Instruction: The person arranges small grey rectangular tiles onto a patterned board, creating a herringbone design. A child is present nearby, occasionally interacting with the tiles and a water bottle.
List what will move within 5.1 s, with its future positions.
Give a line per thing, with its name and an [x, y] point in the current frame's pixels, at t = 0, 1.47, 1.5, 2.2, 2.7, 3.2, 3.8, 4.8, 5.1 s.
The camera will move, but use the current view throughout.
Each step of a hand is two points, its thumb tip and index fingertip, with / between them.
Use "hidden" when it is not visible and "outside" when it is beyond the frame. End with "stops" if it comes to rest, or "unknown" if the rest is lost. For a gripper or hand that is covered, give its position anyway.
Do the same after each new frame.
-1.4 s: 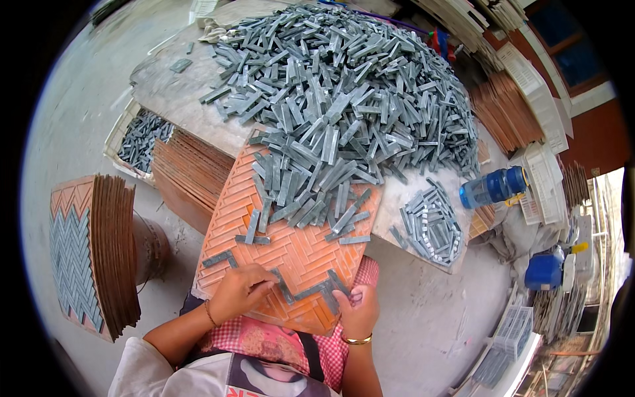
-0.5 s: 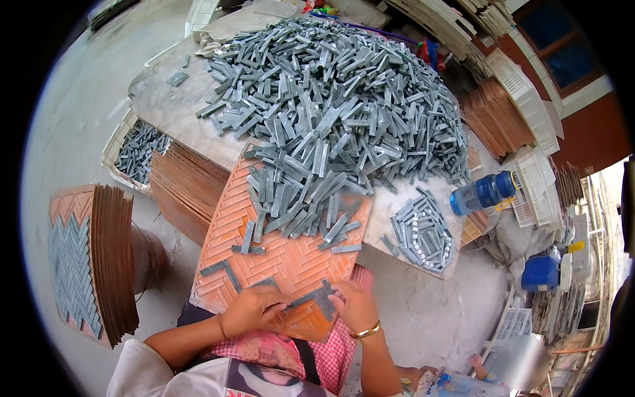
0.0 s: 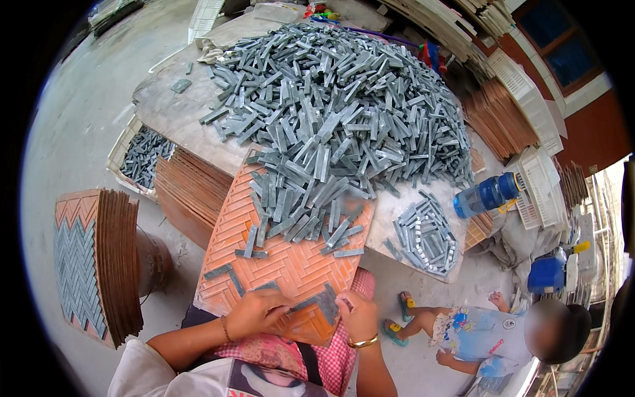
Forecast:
grey rectangular tile: [348, 253] [352, 275] [353, 276] [337, 298] [335, 292] [337, 286] [334, 284] hidden hidden
grey rectangular tile: [334, 246] [334, 246] [334, 246] [334, 246] [334, 246] [334, 246] [334, 246] [325, 268] [308, 296]
left hand: [286, 312]/[289, 306] [280, 308]/[285, 301] [279, 308]/[285, 301] [315, 297]/[317, 286] [304, 285]/[310, 278] [288, 285]/[295, 282] [284, 287]/[290, 284] [308, 273]/[310, 262] [269, 289]/[269, 280]
right hand: [340, 300]/[342, 295] [354, 281]/[353, 271] [356, 281]/[353, 272] [345, 301]/[332, 294] [335, 305]/[340, 295] [338, 295]/[342, 285] [347, 272]/[348, 264] [337, 276]/[337, 264] [321, 297]/[318, 287]

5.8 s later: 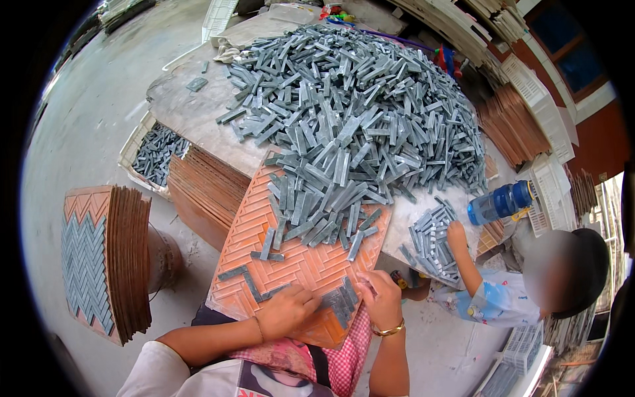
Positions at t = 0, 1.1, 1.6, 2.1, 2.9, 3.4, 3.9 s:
grey rectangular tile: [355, 246] [332, 289] [348, 287] [350, 288] hidden hidden hidden
grey rectangular tile: hidden [343, 239] [343, 239] [343, 239] [349, 242] [321, 275] [321, 275]
grey rectangular tile: hidden [363, 234] [363, 234] [363, 234] [366, 234] [343, 277] [306, 297]
left hand: [310, 314]/[314, 302] [322, 314]/[320, 295] [322, 314]/[319, 288] [323, 307]/[332, 283] [292, 281]/[297, 269] [279, 299]/[280, 293] [280, 300]/[280, 295]
right hand: [359, 285]/[361, 273] [338, 292]/[340, 281] [352, 298]/[355, 289] [361, 283]/[363, 278] [349, 249]/[356, 240] [354, 288]/[357, 280] [308, 311]/[313, 301]

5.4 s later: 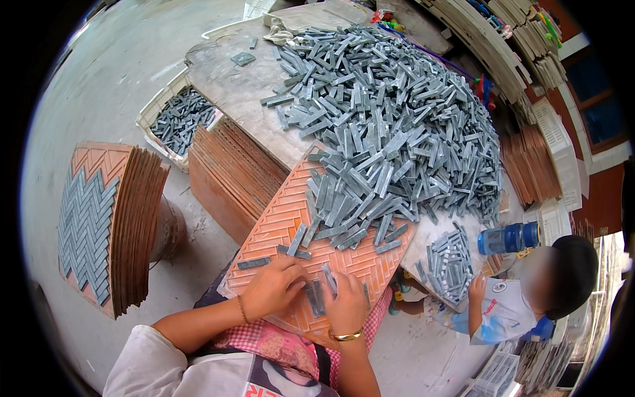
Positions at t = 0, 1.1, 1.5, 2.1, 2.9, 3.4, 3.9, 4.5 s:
grey rectangular tile: [294, 251] [294, 251] [302, 254] [302, 282] [305, 281] hidden hidden hidden
grey rectangular tile: [311, 232] [311, 232] [311, 232] [311, 232] [313, 255] [280, 272] stops
left hand: [300, 286]/[304, 277] [281, 261]/[283, 253] [293, 263]/[291, 245] [279, 270]/[278, 263] [269, 270]/[270, 263] [264, 268]/[264, 263] [259, 262]/[259, 258] [258, 255]/[259, 250]
right hand: [330, 285]/[336, 273] [330, 284]/[328, 268] [309, 263]/[309, 249] [319, 283]/[314, 274] [319, 267]/[328, 257] [291, 278]/[293, 270] [289, 270]/[284, 256] [305, 256]/[308, 249]

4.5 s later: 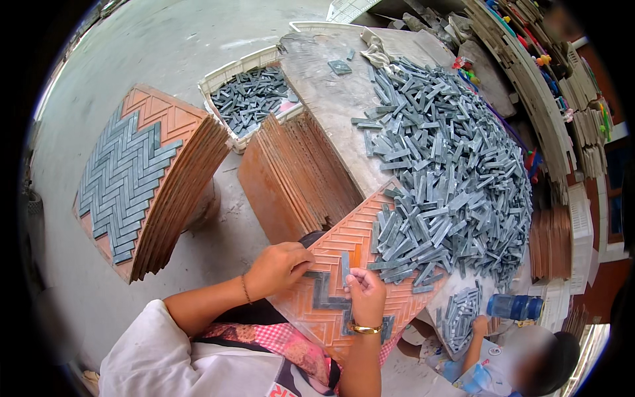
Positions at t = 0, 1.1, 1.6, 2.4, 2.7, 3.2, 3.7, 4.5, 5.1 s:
grey rectangular tile: [345, 268] [333, 277] [333, 277] [332, 280] [332, 280] hidden hidden hidden hidden
grey rectangular tile: hidden hidden hidden [381, 264] [379, 267] [333, 280] [331, 280] [332, 280] hidden
grey rectangular tile: hidden hidden hidden hidden hidden hidden hidden [390, 259] [317, 268]
left hand: [307, 265]/[309, 262] [309, 267]/[310, 262] [306, 264]/[308, 258] [267, 110]/[276, 109] [269, 197]/[275, 195] [311, 264]/[314, 256] [320, 284]/[323, 273] [299, 267]/[299, 262] [301, 271]/[305, 260]
right hand: [347, 277]/[350, 271] [334, 280]/[338, 263] [324, 291]/[327, 275] [391, 279]/[398, 271] [386, 277]/[390, 263] [318, 297]/[333, 288] [320, 300]/[327, 300] [385, 270]/[390, 263] [334, 271]/[333, 263]

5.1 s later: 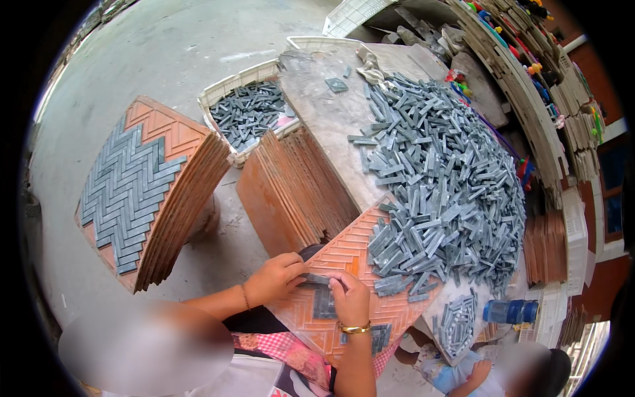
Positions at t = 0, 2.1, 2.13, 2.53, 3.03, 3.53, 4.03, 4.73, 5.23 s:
small bunch of grey tiles: hidden hidden hidden hidden [380, 239] [344, 244] [329, 259] [335, 259] [335, 261]
left hand: [302, 282]/[306, 272] [307, 275]/[311, 266] [307, 276]/[311, 267] [306, 275]/[309, 268] [382, 248]/[378, 229] [334, 251]/[337, 233] [314, 264]/[325, 251] [317, 258]/[328, 251] [306, 264]/[313, 259]
right hand: [334, 282]/[332, 275] [325, 279]/[327, 271] [325, 280]/[328, 272] [351, 269]/[354, 266] [376, 292]/[376, 291] [372, 322]/[374, 320] [368, 321]/[370, 319] [381, 295]/[385, 289] [380, 286]/[388, 276]

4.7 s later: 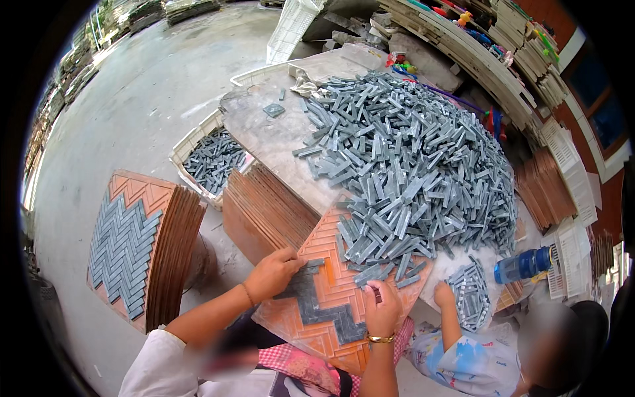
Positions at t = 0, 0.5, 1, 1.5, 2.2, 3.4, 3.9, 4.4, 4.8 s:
grey rectangular tile: [368, 275] [364, 276] [325, 280] [323, 284] [343, 289] hidden hidden hidden hidden
grey rectangular tile: hidden hidden [362, 270] [362, 270] [362, 270] [362, 270] [357, 271] [333, 288] hidden
left hand: [296, 269]/[304, 260] [288, 277]/[292, 271] [288, 277]/[292, 270] [292, 280]/[295, 277] [294, 283]/[297, 277] [311, 304]/[318, 295] [316, 312]/[323, 292] [308, 303]/[316, 282] [319, 298]/[326, 272]
right hand: [368, 289]/[371, 282] [367, 280]/[371, 269] [324, 286]/[331, 280] [322, 298]/[329, 287] [350, 298]/[339, 290] [348, 287]/[353, 278] [360, 281]/[363, 268] [328, 289]/[333, 279] [364, 288]/[366, 280]

